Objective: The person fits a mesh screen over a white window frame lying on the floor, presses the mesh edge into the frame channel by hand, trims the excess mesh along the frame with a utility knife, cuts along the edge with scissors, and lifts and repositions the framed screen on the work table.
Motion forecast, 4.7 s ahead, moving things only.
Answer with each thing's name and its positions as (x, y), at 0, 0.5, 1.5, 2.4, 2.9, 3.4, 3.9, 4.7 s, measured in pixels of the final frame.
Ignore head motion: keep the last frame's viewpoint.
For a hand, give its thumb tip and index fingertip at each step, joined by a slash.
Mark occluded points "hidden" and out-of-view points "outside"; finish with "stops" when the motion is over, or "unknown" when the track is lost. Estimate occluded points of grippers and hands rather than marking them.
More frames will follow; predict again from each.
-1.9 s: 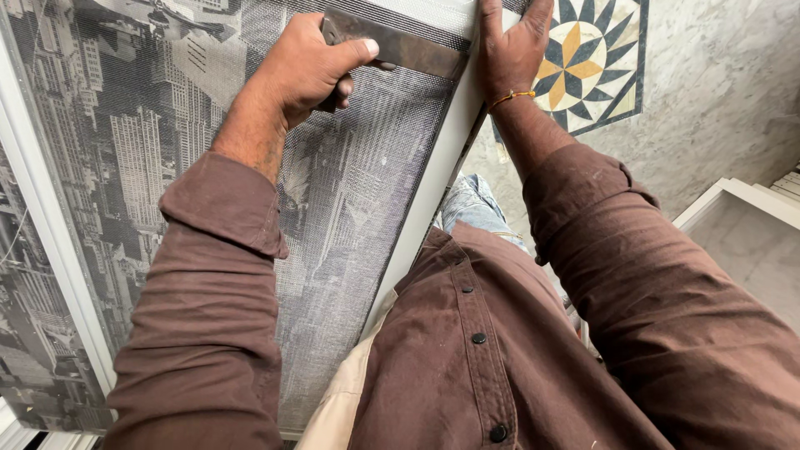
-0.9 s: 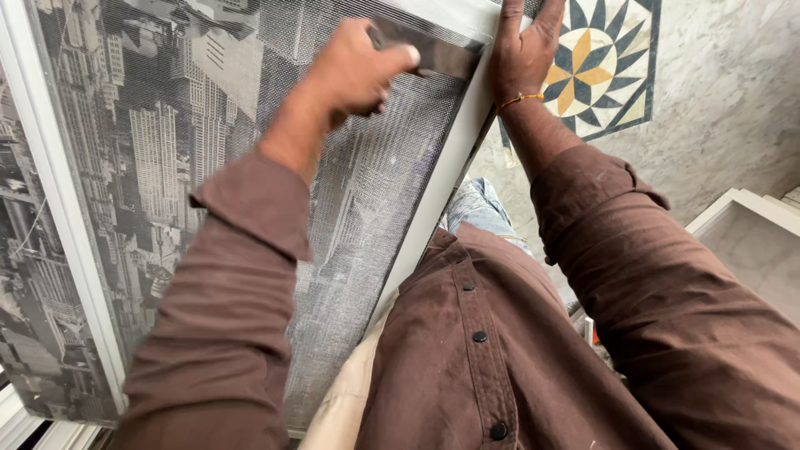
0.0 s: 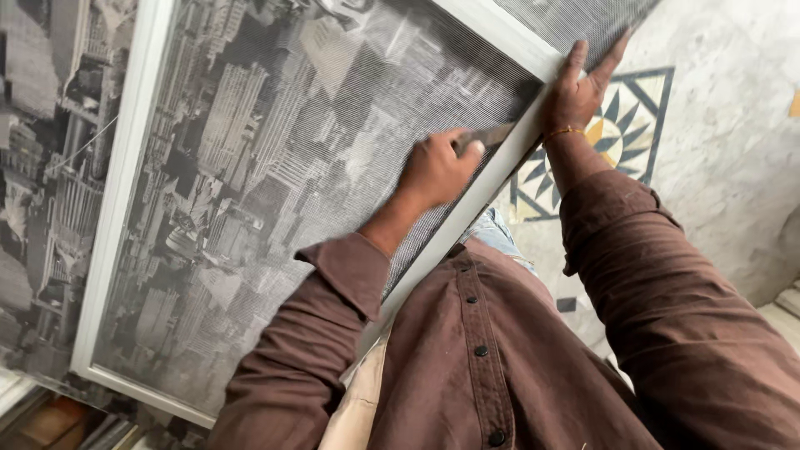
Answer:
metal try square: (485, 138) (437, 208) (343, 234) stops
large brass-handled scissors: hidden hidden outside outside outside (639, 92) (579, 93) (570, 80)
left hand: (477, 142)/(471, 133) (444, 239)/(430, 209) (509, 108)/(458, 87) (556, 69)/(490, 9) (535, 84)/(489, 25) (480, 176)/(435, 149) stops
right hand: (582, 33)/(641, 14) (577, 17)/outside outside outside outside (636, 137)/(650, 121) (580, 138)/(605, 113) (571, 123)/(594, 104)

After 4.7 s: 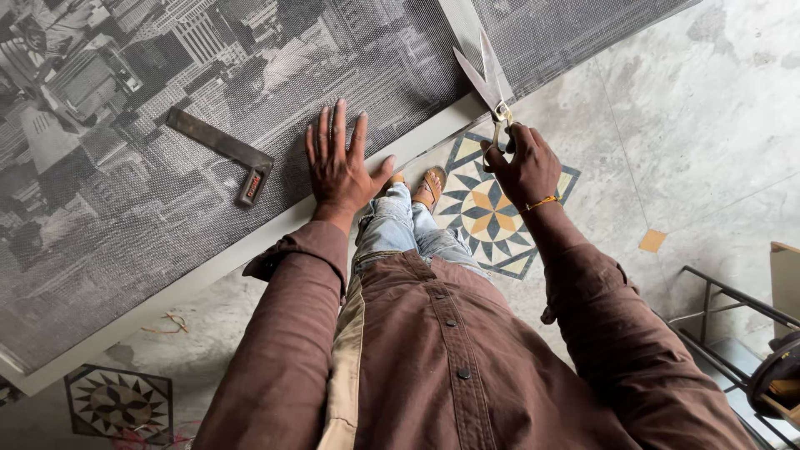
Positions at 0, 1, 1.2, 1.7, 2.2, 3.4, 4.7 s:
large brass-handled scissors: (499, 108) (503, 104) (503, 102) (496, 84) (497, 81) (482, 52) (478, 34)
right hand: (487, 146)/(509, 139) (494, 142)/(510, 149) (491, 143)/(516, 144) (485, 123)/(511, 121) (486, 120)/(512, 127) (473, 94)/(500, 100) (466, 74)/(497, 82)

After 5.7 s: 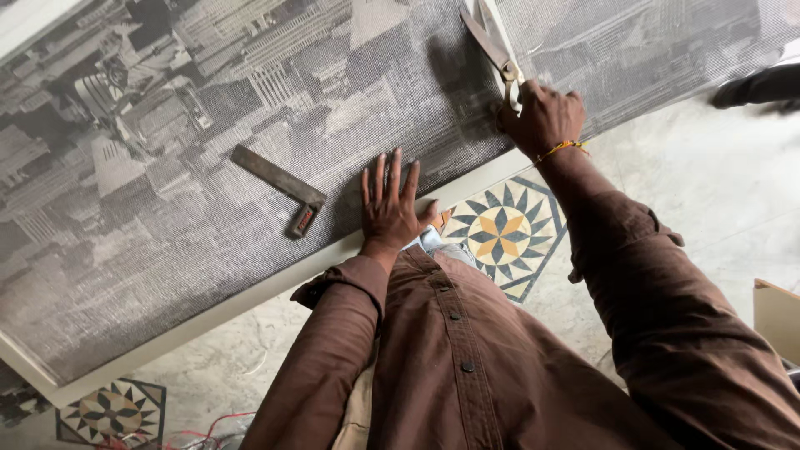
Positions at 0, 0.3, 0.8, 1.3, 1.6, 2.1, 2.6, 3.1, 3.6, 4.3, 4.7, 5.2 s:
large brass-handled scissors: (508, 69) (511, 74) (507, 55) (498, 42) (495, 41) (494, 39) (495, 39) (498, 43) (495, 35) (488, 31) (489, 30) (474, 0)
left hand: (435, 201)/(415, 159) (437, 204)/(419, 160) (439, 208)/(422, 162) (438, 208)/(421, 162) (436, 208)/(421, 163) (435, 209)/(419, 164) (435, 208)/(418, 163) (435, 207)/(417, 162) (437, 208)/(420, 162) (434, 209)/(418, 165) (434, 210)/(418, 165) (534, 42)/(535, 26)
right hand: (497, 107)/(525, 103) (501, 111)/(525, 112) (487, 99)/(530, 84) (478, 86)/(518, 71) (477, 85)/(515, 75) (471, 84)/(514, 81) (483, 78)/(515, 70) (500, 84)/(522, 60) (478, 82)/(510, 52) (468, 72)/(501, 33) (466, 74)/(499, 35) (479, 53)/(497, 30)

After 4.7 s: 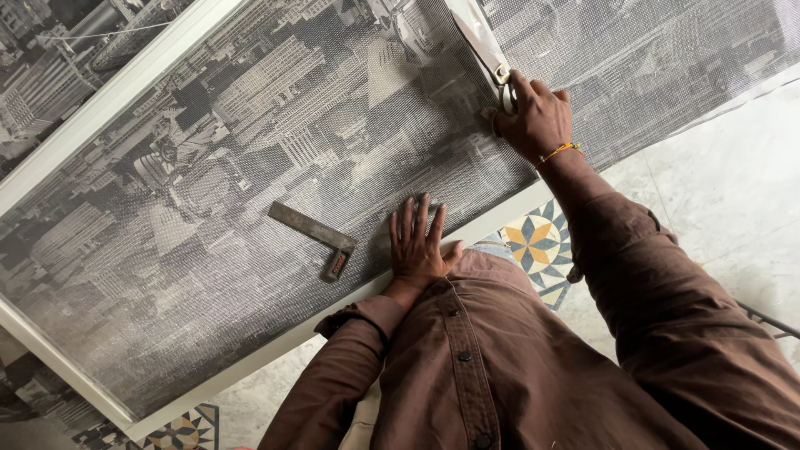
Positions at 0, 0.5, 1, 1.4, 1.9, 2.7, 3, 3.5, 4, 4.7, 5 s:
large brass-handled scissors: (500, 71) (483, 45) (496, 66) (496, 60) (497, 57) (504, 50) (486, 28) (488, 29) (490, 24) outside outside
left hand: (460, 242)/(441, 202) (545, 85)/(545, 69) (560, 62)/(549, 72) (573, 48)/(563, 28) (582, 23)/(571, 14) (597, 2)/outside outside outside (594, 6)/outside outside outside
right hand: (481, 114)/(510, 74) (492, 92)/(507, 70) (494, 84)/(518, 54) (500, 86)/(524, 55) (496, 93)/(522, 70) (503, 82)/(529, 60) (466, 61)/(488, 57) (465, 64)/(492, 68) (462, 62)/(491, 66) (449, 38)/(492, 17) (446, 32)/(489, 14)

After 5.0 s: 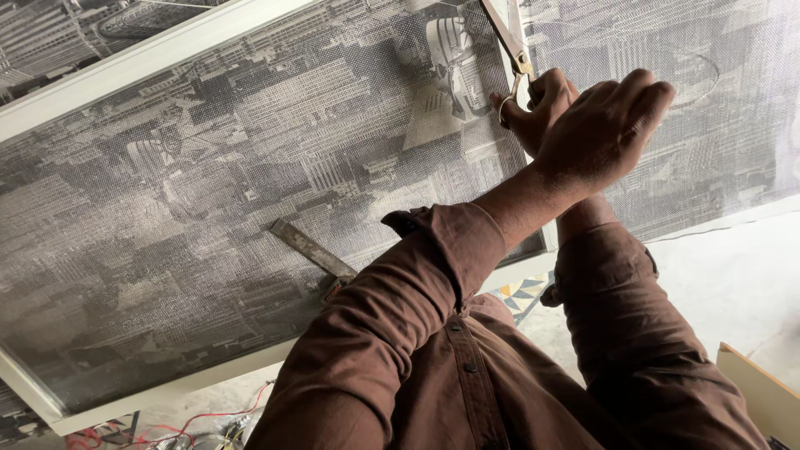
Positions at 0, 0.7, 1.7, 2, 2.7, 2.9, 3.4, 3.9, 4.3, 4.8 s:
large brass-handled scissors: (521, 60) (527, 52) (514, 25) (512, 10) outside outside outside outside outside outside
thin strip of wire mesh: (690, 93) (689, 92) (705, 91) (704, 83) hidden hidden hidden (670, 118) (650, 115) (649, 117)
left hand: (648, 111)/(662, 94) (649, 111)/(660, 92) (671, 114)/(670, 99) (667, 112)/(668, 94) (638, 117)/(656, 96) (646, 109)/(650, 100) (632, 134)/(643, 108) (651, 133)/(644, 116) (633, 127)/(630, 111) (629, 141)/(628, 125)
right hand: (491, 97)/(535, 93) (491, 86)/(537, 81) (477, 56)/(521, 60) (475, 49)/(526, 45) (473, 19)/(517, 11) (481, 19)/(508, 21) (464, 35)/(507, 24) (477, 14)/outside (446, 9)/outside outside

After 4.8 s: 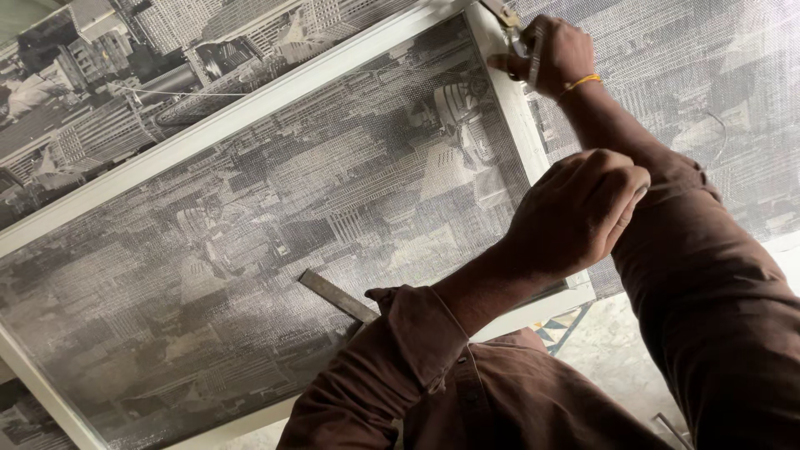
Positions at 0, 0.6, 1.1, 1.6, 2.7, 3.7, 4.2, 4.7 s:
metal try square: (342, 300) (342, 300) (342, 300) (342, 300) (341, 295) (688, 197) (680, 204) (680, 204)
large brass-handled scissors: (508, 18) (636, 185) (667, 304) outside (711, 183) stops
white window frame with mesh screen: (290, 247) (290, 247) (290, 247) (290, 247) (290, 247) (290, 247) (290, 247) (270, 264)
thin strip of wire mesh: (662, 172) (454, 318) hidden hidden hidden hidden hidden hidden
left hand: (646, 193)/(643, 180) (449, 337)/(448, 328) (449, 375)/(446, 372) outside (361, 313)/(351, 309) (447, 352)/(425, 338) (283, 409)/(287, 399) (189, 432)/(208, 420)
right hand: (480, 59)/(523, 45) (636, 206)/(613, 203) (658, 327)/(640, 316) outside/(790, 365) (705, 235)/(710, 234) (670, 222)/(684, 205) (598, 270)/(602, 251) (573, 292)/(581, 283)

